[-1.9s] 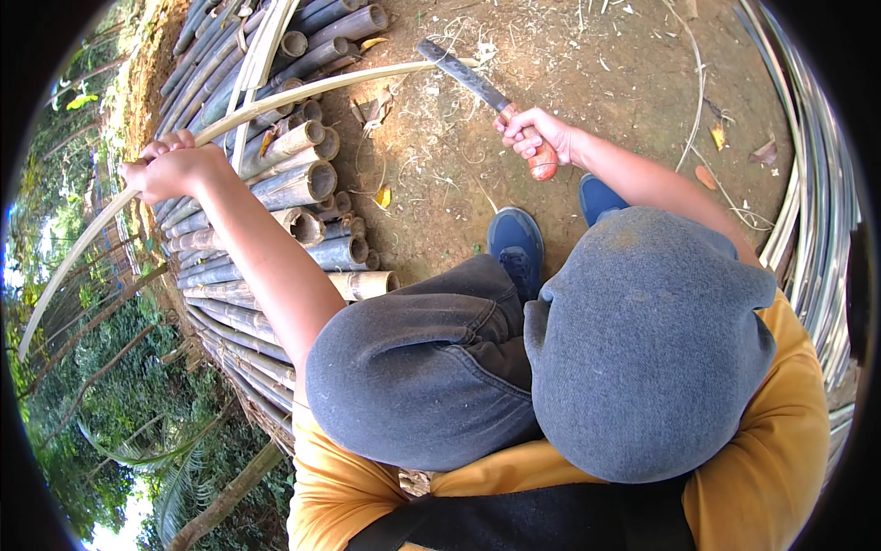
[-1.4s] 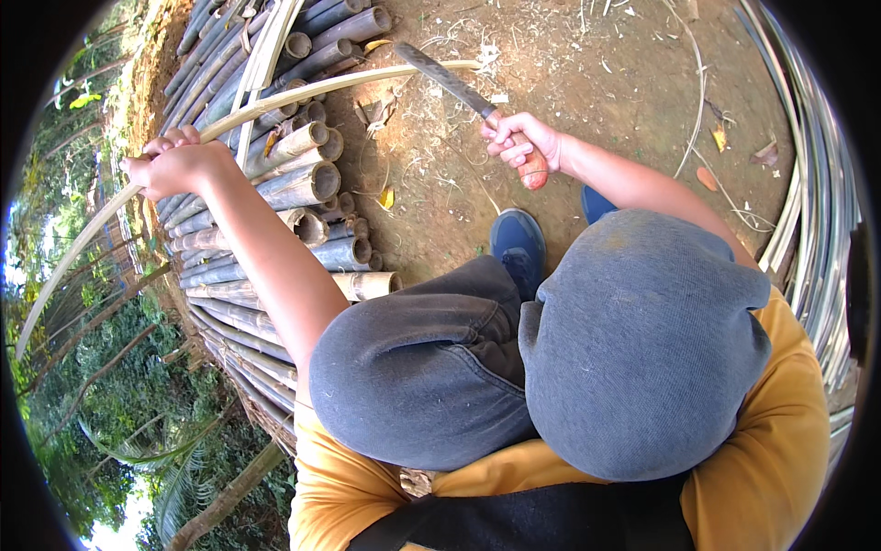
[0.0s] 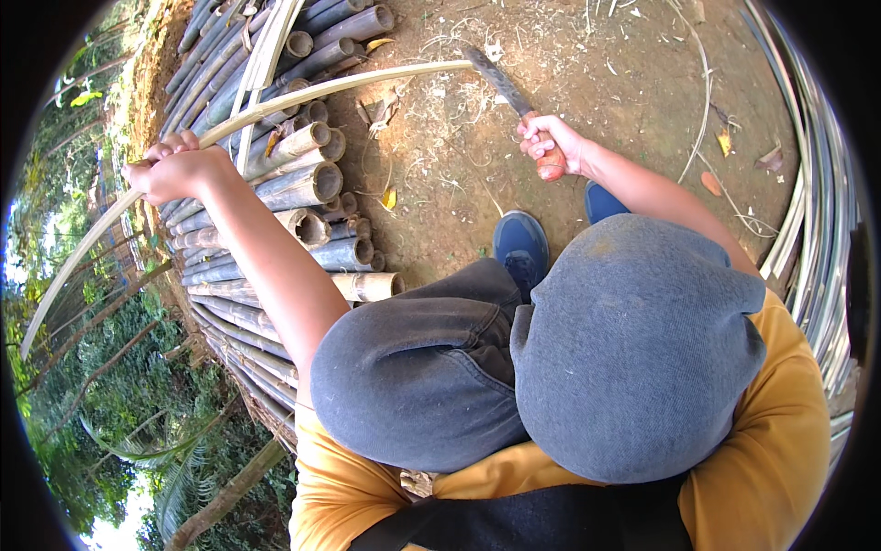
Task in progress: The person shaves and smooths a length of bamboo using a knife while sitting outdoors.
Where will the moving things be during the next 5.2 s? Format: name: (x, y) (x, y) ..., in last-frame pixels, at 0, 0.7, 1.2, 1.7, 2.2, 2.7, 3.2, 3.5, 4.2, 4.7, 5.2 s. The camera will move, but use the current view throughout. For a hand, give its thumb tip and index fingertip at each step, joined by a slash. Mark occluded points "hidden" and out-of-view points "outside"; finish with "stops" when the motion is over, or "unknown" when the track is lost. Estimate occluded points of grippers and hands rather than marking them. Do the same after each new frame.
long pale bamboo strip: (237, 121) (236, 118) (235, 122) (247, 126) (239, 128) (239, 127) (232, 125) (230, 125) (229, 130) (214, 144) (205, 155)
knife with reddish wooden handle: (518, 102) (514, 98) (497, 101) (483, 92) (496, 100) (506, 101) (484, 98) (480, 104) (468, 101) (471, 103) (470, 111)
right hand: (525, 136)/(524, 131) (520, 133)/(519, 128) (514, 134)/(512, 130) (493, 127)/(494, 121) (508, 133)/(506, 127) (508, 130)/(507, 125) (497, 130)/(498, 126) (493, 134)/(491, 129) (480, 139)/(478, 135) (494, 142)/(491, 137) (492, 145)/(491, 142)

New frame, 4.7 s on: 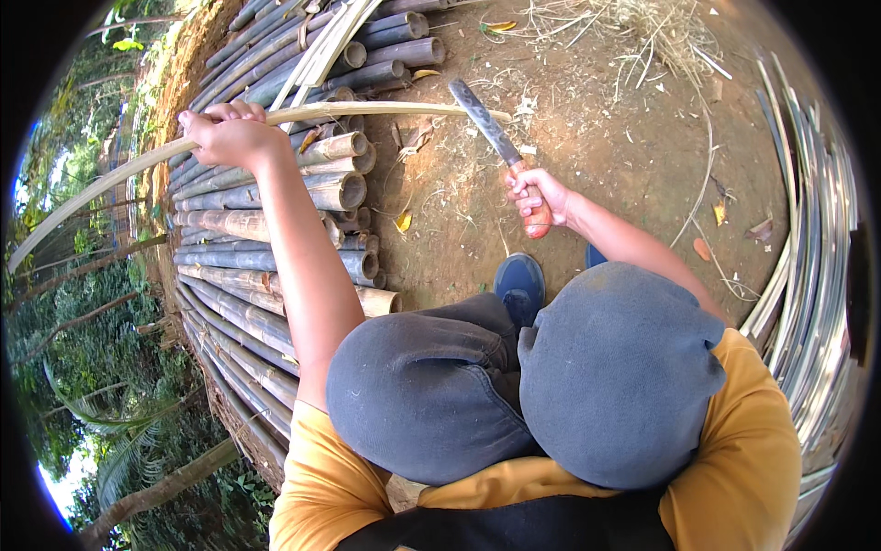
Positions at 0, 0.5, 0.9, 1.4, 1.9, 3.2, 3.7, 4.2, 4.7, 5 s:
long pale bamboo strip: (279, 117) (270, 124) (274, 123) (270, 133) (243, 143) (247, 132) (248, 137) (256, 134) (260, 134) (249, 148)
knife with reddish wooden handle: (504, 149) (502, 155) (508, 159) (478, 150) (483, 137) (486, 134) (506, 137) (487, 124) (494, 139) (497, 144)
left hand: (183, 116)/(223, 123) (183, 119)/(215, 123) (182, 115)/(217, 121) (181, 129)/(212, 133) (186, 134)/(218, 135) (205, 117)/(236, 117) (206, 121)/(239, 117) (205, 121)/(234, 121) (203, 123)/(232, 126) (198, 135)/(226, 136)
right hand: (517, 188)/(515, 182) (515, 190)/(514, 187) (513, 188)/(516, 187) (511, 182)/(510, 181) (508, 174)/(515, 165) (509, 155)/(512, 154) (523, 163)/(532, 164) (509, 158)/(516, 154) (512, 171)/(522, 166) (518, 171)/(531, 170)

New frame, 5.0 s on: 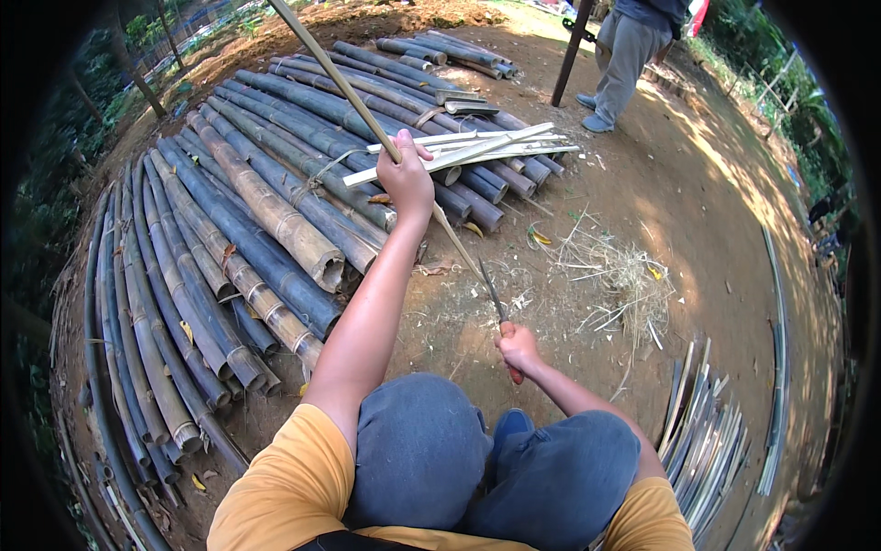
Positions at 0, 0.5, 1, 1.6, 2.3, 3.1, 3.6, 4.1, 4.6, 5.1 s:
long pale bamboo strip: (416, 182) (435, 165) (422, 173) (419, 181) (419, 179) (421, 179) (422, 181) (424, 183) (420, 183) (432, 181)
knife with reddish wooden handle: (501, 314) (507, 314) (499, 304) (495, 298) (500, 309) (507, 294) (505, 304) (512, 304) (508, 304) (519, 307)
left hand: (404, 130)/(413, 155) (427, 121)/(435, 109) (407, 121)/(419, 127) (404, 124)/(412, 146) (404, 127)/(409, 150) (405, 127)/(410, 152) (408, 131)/(417, 152) (407, 132)/(417, 154) (406, 131)/(416, 152) (420, 129)/(429, 152)

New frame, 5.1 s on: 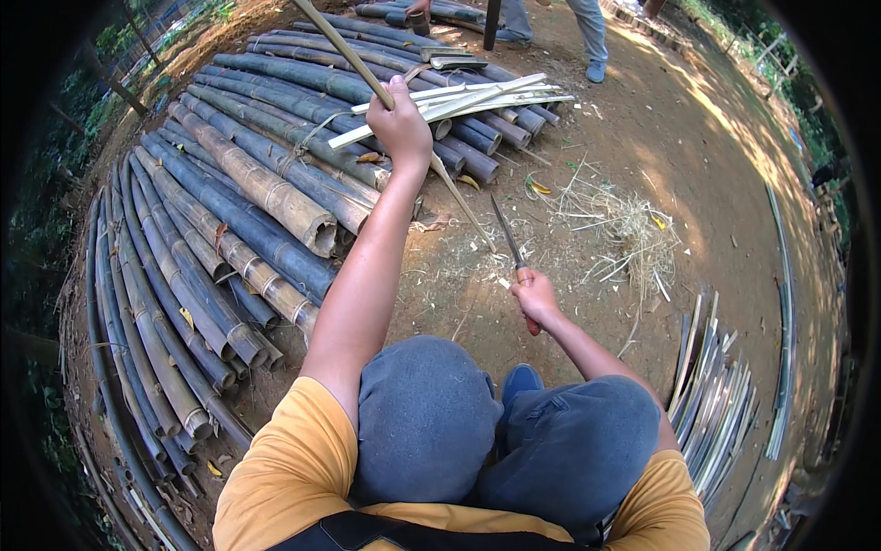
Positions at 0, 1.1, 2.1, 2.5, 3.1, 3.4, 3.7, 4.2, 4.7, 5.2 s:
long pale bamboo strip: (412, 131) (470, 152) (484, 138) (469, 139) (459, 145) (458, 145) (454, 144) (483, 148) (505, 165) (499, 169)
knife with reddish wooden handle: (516, 258) (526, 240) (536, 258) (534, 246) (528, 239) (546, 254) (528, 248) (546, 257) (549, 226) (532, 230)
left hand: (393, 79)/(405, 102) (453, 105)/(467, 131) (458, 80)/(464, 104) (437, 77)/(440, 98) (420, 79)/(426, 103) (415, 79)/(423, 105) (414, 82)/(422, 107) (456, 88)/(459, 116) (498, 105)/(493, 136) (494, 112)/(486, 141)
right hand: (515, 285)/(521, 287) (522, 277)/(531, 275) (530, 284)/(535, 280) (528, 270)/(529, 268) (531, 265)/(530, 259) (541, 273)/(540, 270) (529, 277)/(531, 276) (546, 280)/(547, 282) (548, 263)/(554, 263) (541, 274)/(543, 264)

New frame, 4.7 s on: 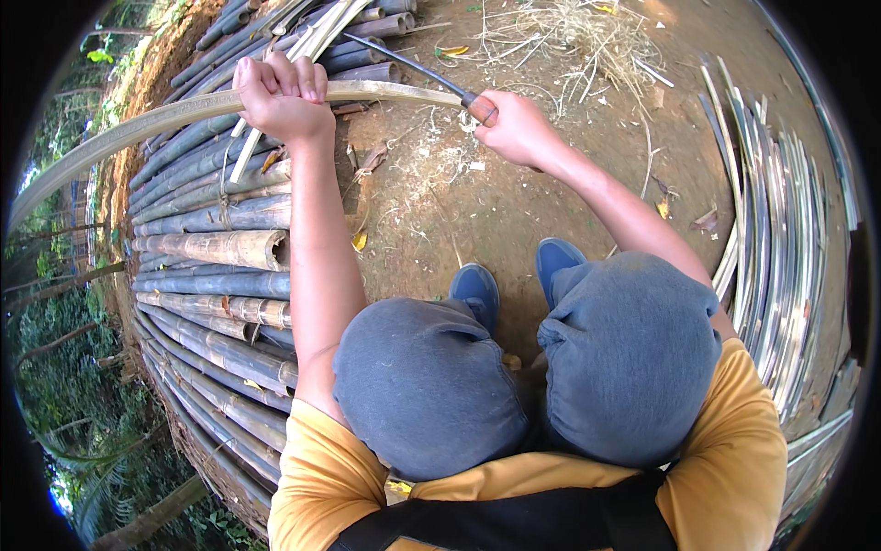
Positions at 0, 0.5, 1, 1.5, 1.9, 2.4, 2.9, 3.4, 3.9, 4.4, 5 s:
long pale bamboo strip: (310, 92) (309, 101) (336, 89) (323, 94) (321, 93) (320, 95) (312, 99) (314, 96) (307, 98) (312, 44) outside
knife with reddish wooden handle: (454, 90) (433, 109) (486, 112) (503, 121) (482, 119) (500, 124) (525, 127) (545, 144) (524, 133) (529, 42) (572, 77)
left hand: (241, 63)/(269, 86) (244, 72)/(268, 97) (245, 62)/(273, 87) (235, 70)/(259, 93) (234, 72)/(258, 94) (231, 74)/(255, 95) (228, 81)/(250, 101) (226, 79)/(252, 97) (234, 81)/(256, 97) (297, 1)/(319, 26) outside
right hand: (483, 128)/(492, 123) (478, 146)/(475, 134) (508, 146)/(504, 140) (518, 145)/(517, 141) (506, 154)/(510, 146) (513, 145)/(513, 143) (535, 145)/(534, 143) (547, 160)/(547, 158) (533, 149)/(538, 156) (590, 60)/(595, 57) (599, 82)/(612, 78)

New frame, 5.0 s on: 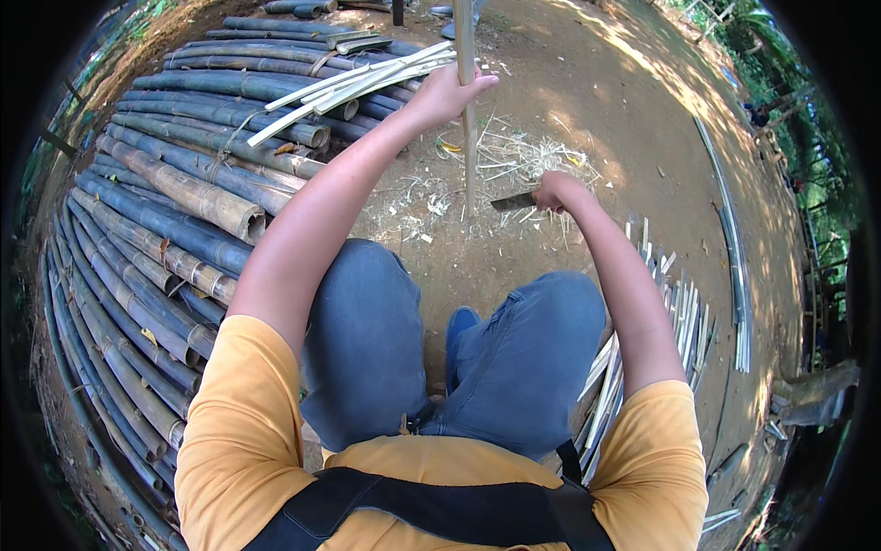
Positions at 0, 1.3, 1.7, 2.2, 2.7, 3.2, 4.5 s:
long pale bamboo strip: (467, 85) (552, 75) (561, 111) (505, 141) (438, 203) (386, 192) (397, 76)
knife with reddish wooden handle: (526, 200) (501, 262) stops
left hand: (489, 84)/(469, 88) (495, 126)/(477, 88) (416, 186)/(404, 133) (394, 219)/(381, 208) (362, 232)/(357, 226) (352, 209)/(350, 199) (373, 166)/(360, 143)
right hand: (539, 209)/(549, 209) (556, 52)/(559, 46) (607, 92)/(608, 87) (570, 112)/(568, 110) (531, 175)/(525, 178) (474, 174)/(465, 141) (426, 107)/(428, 91)

